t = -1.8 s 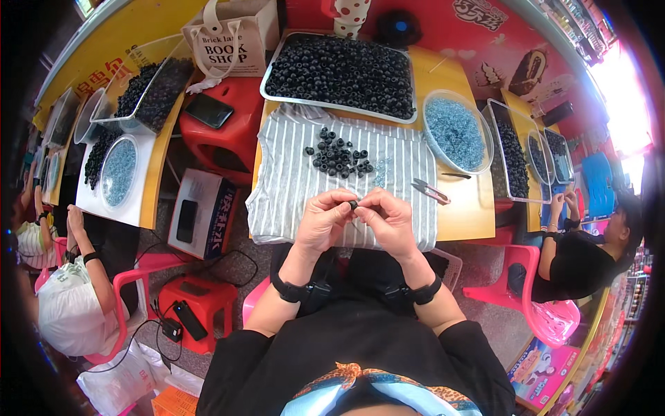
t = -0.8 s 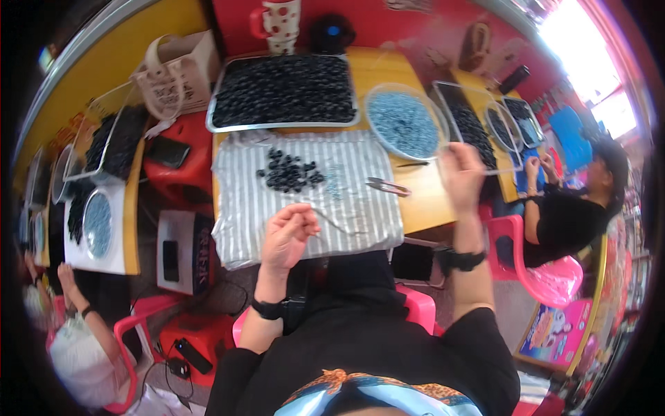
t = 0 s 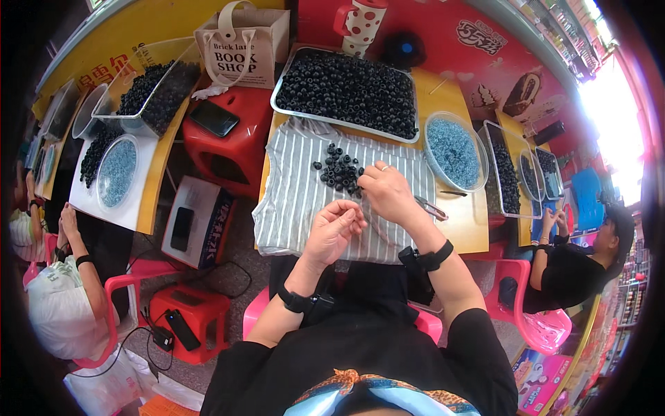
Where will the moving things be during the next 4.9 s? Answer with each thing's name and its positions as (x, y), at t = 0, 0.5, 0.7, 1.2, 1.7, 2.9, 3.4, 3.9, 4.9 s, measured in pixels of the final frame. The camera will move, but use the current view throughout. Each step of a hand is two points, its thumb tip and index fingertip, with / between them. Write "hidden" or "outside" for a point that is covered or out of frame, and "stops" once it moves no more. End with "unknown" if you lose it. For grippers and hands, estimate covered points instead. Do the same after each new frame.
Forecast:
black plastic bead: (359, 186) (362, 217) (364, 221) (361, 221) (360, 219) (358, 215) (361, 220) (353, 212) (359, 219)
right hand: (369, 191)/(366, 187) (366, 221)/(368, 220) (373, 225)/(372, 222) (387, 216)/(387, 210) (407, 222)/(405, 217) (371, 220)/(373, 214) (362, 225)/(366, 223) (360, 198)/(363, 196) (360, 227)/(368, 223)

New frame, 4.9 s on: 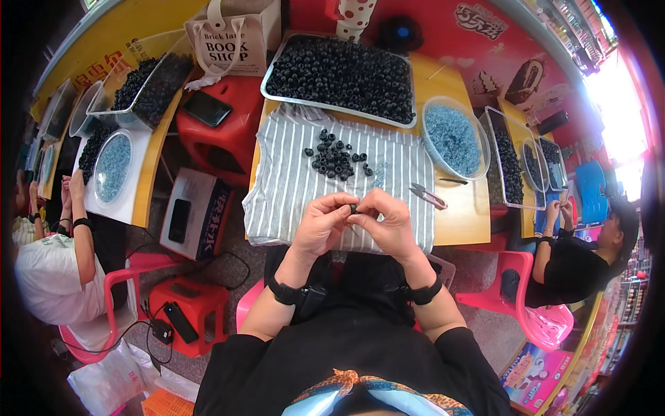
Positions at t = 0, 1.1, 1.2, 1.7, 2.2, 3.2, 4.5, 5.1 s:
black plastic bead: (369, 172) (369, 172) (369, 172) (366, 179) (350, 199) stops
right hand: (353, 217)/(362, 213) (510, 175)/(518, 165) (467, 181)/(470, 172) (367, 183)/(373, 176) (373, 217)/(371, 208) (370, 212)/(373, 209) (368, 172)/(369, 168) (359, 209)/(363, 204)

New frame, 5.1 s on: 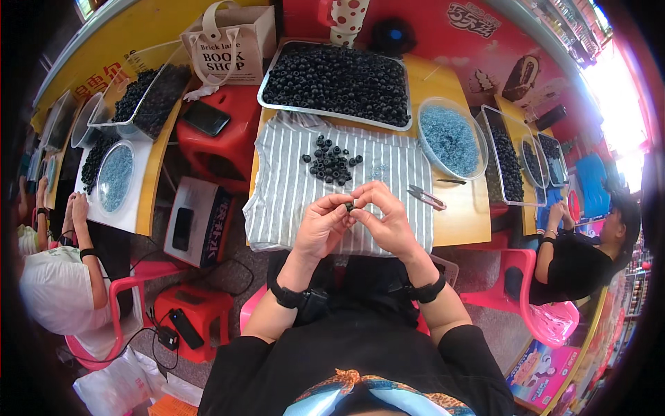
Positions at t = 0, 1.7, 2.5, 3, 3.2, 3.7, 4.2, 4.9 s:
black plastic bead: (352, 162) (352, 162) (351, 164) (360, 212) (359, 212) (365, 214) (345, 202) (360, 206)
left hand: (341, 207)/(348, 198) (332, 206)/(341, 189) (346, 209)/(355, 197) (355, 216)/(360, 207) (353, 215)/(359, 206) (355, 215)/(360, 208) (337, 205)/(343, 196) (355, 210)/(359, 200)
right hand: (356, 213)/(360, 208) (472, 173)/(479, 166) (358, 167)/(358, 159) (363, 217)/(364, 214) (364, 214)/(365, 212) (370, 216)/(372, 217) (401, 208)/(401, 202) (385, 215)/(387, 212)

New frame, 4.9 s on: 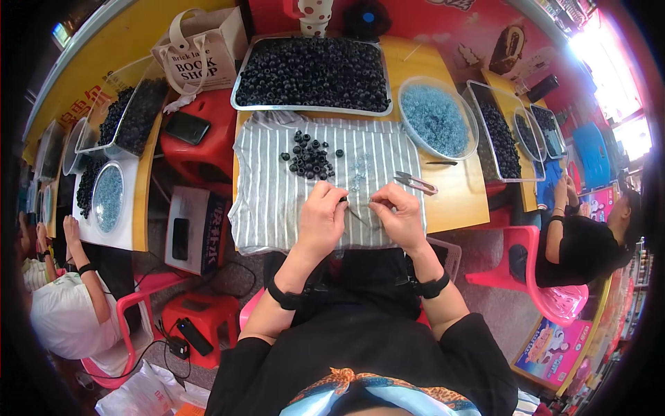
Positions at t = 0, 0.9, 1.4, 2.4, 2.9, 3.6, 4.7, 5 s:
black plastic bead: (343, 199) hidden hidden (341, 208) hidden hidden (341, 212) (348, 222)
left hand: (342, 202)/(345, 192) (358, 208)/(361, 203) (362, 207)/(364, 201) (322, 205)/(324, 192) (346, 221)/(345, 211) (336, 227)/(341, 218) (333, 212)/(338, 202) (341, 220)/(345, 198)
right hand: (373, 204)/(375, 201) (370, 208)/(368, 204) (375, 208)/(374, 205) (385, 207)/(384, 202) (360, 218)/(362, 215) (349, 237)/(341, 223) (346, 219)/(351, 217) (350, 230)/(350, 216)

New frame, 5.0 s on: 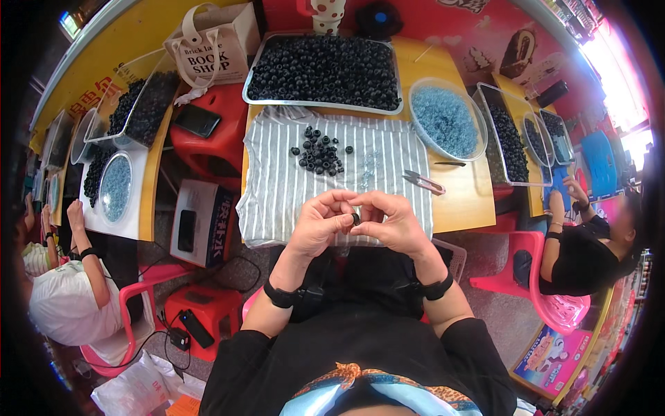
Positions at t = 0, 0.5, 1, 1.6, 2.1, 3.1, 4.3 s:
black plastic bead: (349, 150) (349, 150) (349, 150) (345, 179) (331, 203) (333, 198) (333, 197)
left hand: (349, 217)/(354, 195) (355, 224)/(363, 200) (317, 190)/(326, 181) (329, 195)/(334, 184) (325, 199)/(333, 197) (328, 200)/(335, 192) (326, 199)/(331, 190)
right hand: (357, 227)/(357, 213) (366, 232)/(369, 223) (463, 163)/(466, 147) (348, 185)/(354, 179) (384, 180)/(382, 171) (346, 207)/(340, 197) (340, 203)/(339, 199)

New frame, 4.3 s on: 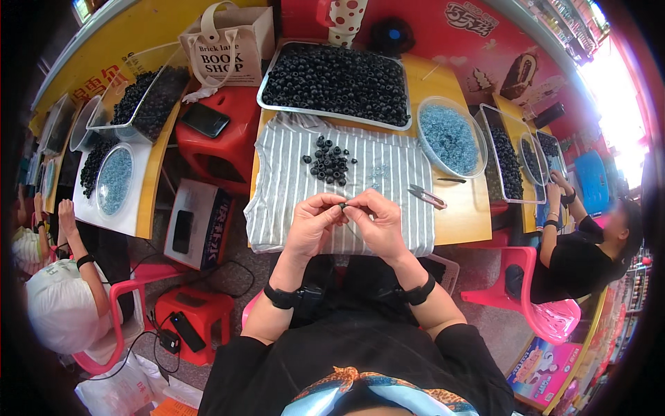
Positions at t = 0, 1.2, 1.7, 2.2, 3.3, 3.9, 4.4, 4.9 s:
black plastic bead: (354, 161) (354, 161) (354, 161) (354, 161) (354, 161) (349, 201) (351, 208) (351, 208)
right hand: (349, 212)/(349, 208) (342, 227)/(333, 210) (430, 194)/(435, 184) (400, 184)/(401, 174) (363, 171)/(363, 166) (350, 207)/(349, 199) (381, 214)/(384, 212) (383, 212)/(384, 208)

